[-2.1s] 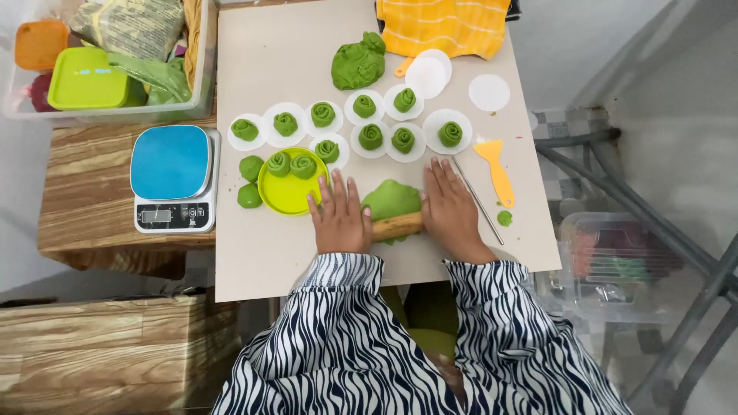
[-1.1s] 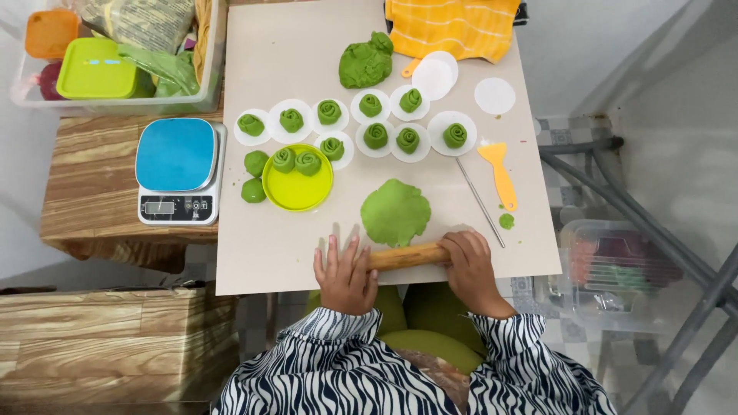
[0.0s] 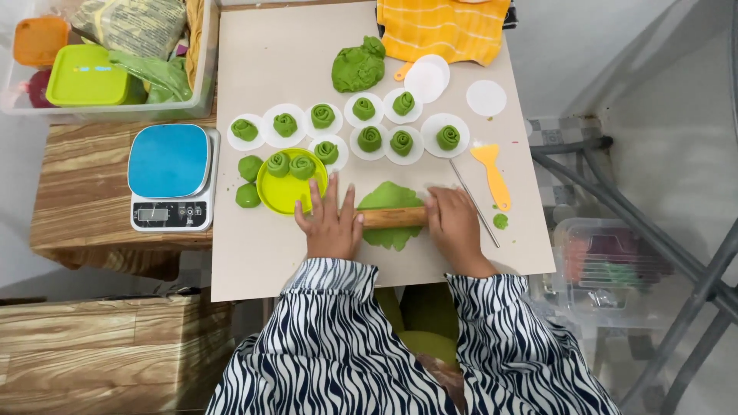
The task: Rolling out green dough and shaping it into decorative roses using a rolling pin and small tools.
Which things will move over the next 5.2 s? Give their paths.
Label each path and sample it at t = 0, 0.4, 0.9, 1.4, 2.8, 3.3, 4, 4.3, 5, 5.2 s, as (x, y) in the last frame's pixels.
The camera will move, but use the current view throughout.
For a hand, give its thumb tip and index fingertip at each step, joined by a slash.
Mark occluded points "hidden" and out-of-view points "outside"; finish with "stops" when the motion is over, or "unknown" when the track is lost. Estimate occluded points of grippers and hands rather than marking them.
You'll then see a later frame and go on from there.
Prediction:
wooden rolling pin: (392, 218) (388, 228) (390, 239) (385, 209) (389, 235) (393, 229) (456, 190) (454, 208) stops
left hand: (359, 214)/(352, 188) (363, 238)/(357, 212) (372, 262)/(360, 228) (361, 198)/(346, 169) (403, 280)/(412, 256) (395, 282)/(397, 264) (407, 269)/(402, 238) stops
right hand: (428, 201)/(428, 191) (422, 208)/(424, 180) (423, 223)/(427, 193) (412, 168)/(422, 141) (419, 241)/(420, 221) (427, 239)/(429, 218) (463, 234)/(476, 218) (460, 248)/(482, 227) (456, 239)/(475, 224) (453, 242)/(479, 222)

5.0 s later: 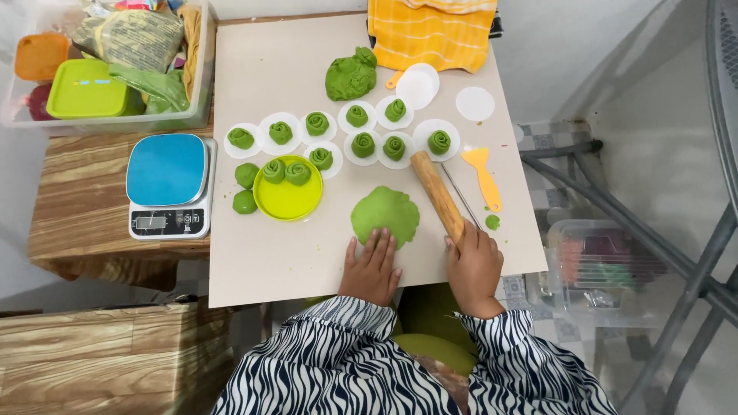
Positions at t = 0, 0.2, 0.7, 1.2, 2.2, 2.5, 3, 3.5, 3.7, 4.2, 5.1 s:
thin metal rod: (462, 199) (462, 199) (462, 199) (464, 194) (400, 238) (400, 240) (401, 245) (396, 241) stops
left hand: (401, 270)/(395, 237) (403, 271)/(394, 236) (402, 270)/(394, 236) (398, 269)/(396, 242) (378, 248)/(380, 222) (380, 249)/(381, 227) (384, 252)/(386, 234) (384, 251)/(385, 235) (382, 251)/(385, 234) (383, 250)/(385, 233) (390, 256)/(386, 236)
right hand: (449, 239)/(467, 224) (446, 242)/(471, 222) (477, 227)/(481, 215) (470, 210)/(476, 210) (423, 251)/(414, 243) (424, 253)/(412, 245) (419, 257)/(412, 252) (424, 254)/(406, 246) (424, 255)/(404, 249) (425, 250)/(406, 246) (416, 252)/(402, 247)

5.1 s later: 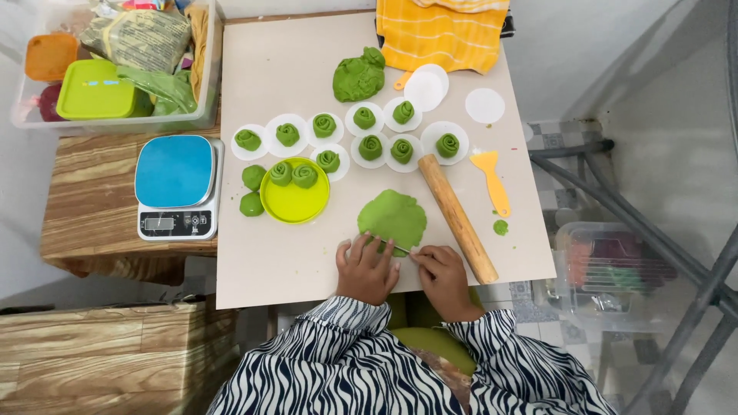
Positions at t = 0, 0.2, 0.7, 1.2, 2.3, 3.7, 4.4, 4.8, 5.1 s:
thin metal rod: (401, 249) (402, 249) (403, 253) (407, 257) (480, 205) (474, 216) stops
right hand: (423, 259)/(409, 255) (423, 260)/(410, 255) (430, 263)/(416, 253) (420, 265)/(414, 262) (493, 228)/(491, 223) (505, 235)/(504, 231) (501, 232)/(501, 229) (503, 229)/(499, 224) (513, 230)/(502, 222)

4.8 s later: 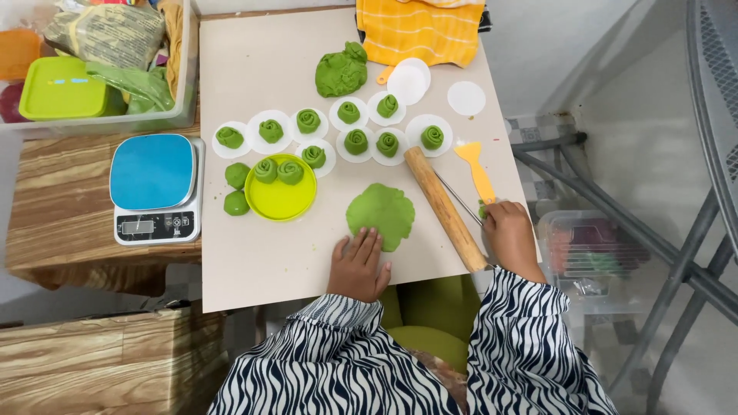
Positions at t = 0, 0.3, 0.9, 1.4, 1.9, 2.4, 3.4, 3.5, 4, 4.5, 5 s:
yellow plastic scraper: (476, 169) (476, 169) (476, 169) (476, 169) (476, 169) (476, 169) (476, 169) (476, 169) (481, 166) (481, 161) (427, 198)
tiny green dough bit: hidden (488, 208) (487, 207) (385, 217) (379, 215) (386, 216) stops
left hand: (388, 263)/(382, 236) (387, 262)/(381, 236) (387, 263)/(382, 238) (385, 261)/(380, 238) (384, 256)/(375, 230) (396, 245)/(381, 217) (391, 245)/(376, 215) (390, 245)/(373, 216) (390, 243)/(380, 218) (387, 244)/(378, 221) (398, 252)/(391, 221)
right hand: (490, 218)/(486, 213) (500, 219)/(489, 211) (494, 205)/(489, 209) (390, 216)/(386, 223) (383, 220)/(378, 219) (412, 219)/(388, 213) (432, 215)/(425, 200) (485, 193)/(498, 176) (495, 192)/(506, 192) (492, 184)/(504, 185) (436, 188)/(435, 191)

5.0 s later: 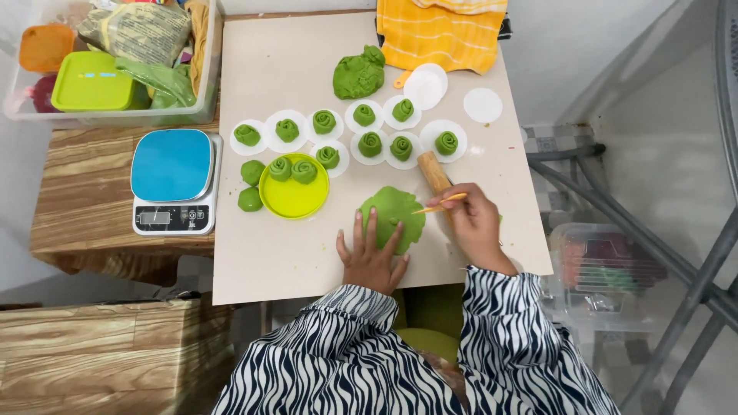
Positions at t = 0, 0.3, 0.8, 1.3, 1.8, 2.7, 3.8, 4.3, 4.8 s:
yellow plastic scraper: (438, 204) (415, 210) (410, 211) (417, 208) (432, 205) (394, 193) (380, 213) (374, 215) (332, 235)
left hand: (407, 257)/(401, 226) (405, 260)/(395, 226) (406, 258)/(395, 225) (404, 257)/(395, 225) (400, 258)/(391, 230) (394, 260)/(390, 237) (395, 263)/(394, 248) (395, 263)/(394, 248) (396, 270)/(394, 262)
right hand: (448, 195)/(447, 198) (416, 202)/(412, 201) (414, 204)/(408, 206) (421, 198)/(418, 203) (439, 192)/(437, 195) (395, 188)/(400, 173) (391, 206)/(387, 209) (379, 212)/(381, 211) (334, 233)/(335, 233)

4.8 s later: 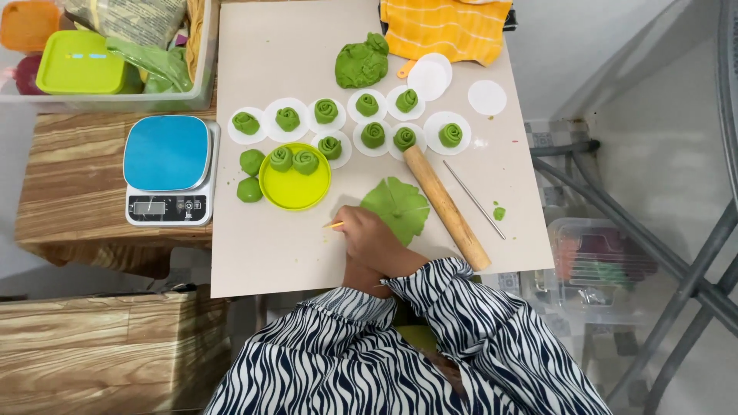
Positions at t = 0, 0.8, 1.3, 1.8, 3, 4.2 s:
wooden rolling pin: (446, 207) (446, 207) (446, 207) (446, 207) (437, 202) (497, 169)
yellow plastic scraper: (334, 226) (421, 223) (418, 222) (425, 250) (479, 179) (479, 179)
left hand: (399, 262)/(397, 254) (394, 253)/(394, 234) stops
right hand: (337, 224)/(338, 224) (428, 218)/(429, 206) (420, 221)/(420, 214) (423, 250)/(420, 243) (443, 232)/(453, 207) (502, 192)/(524, 176)

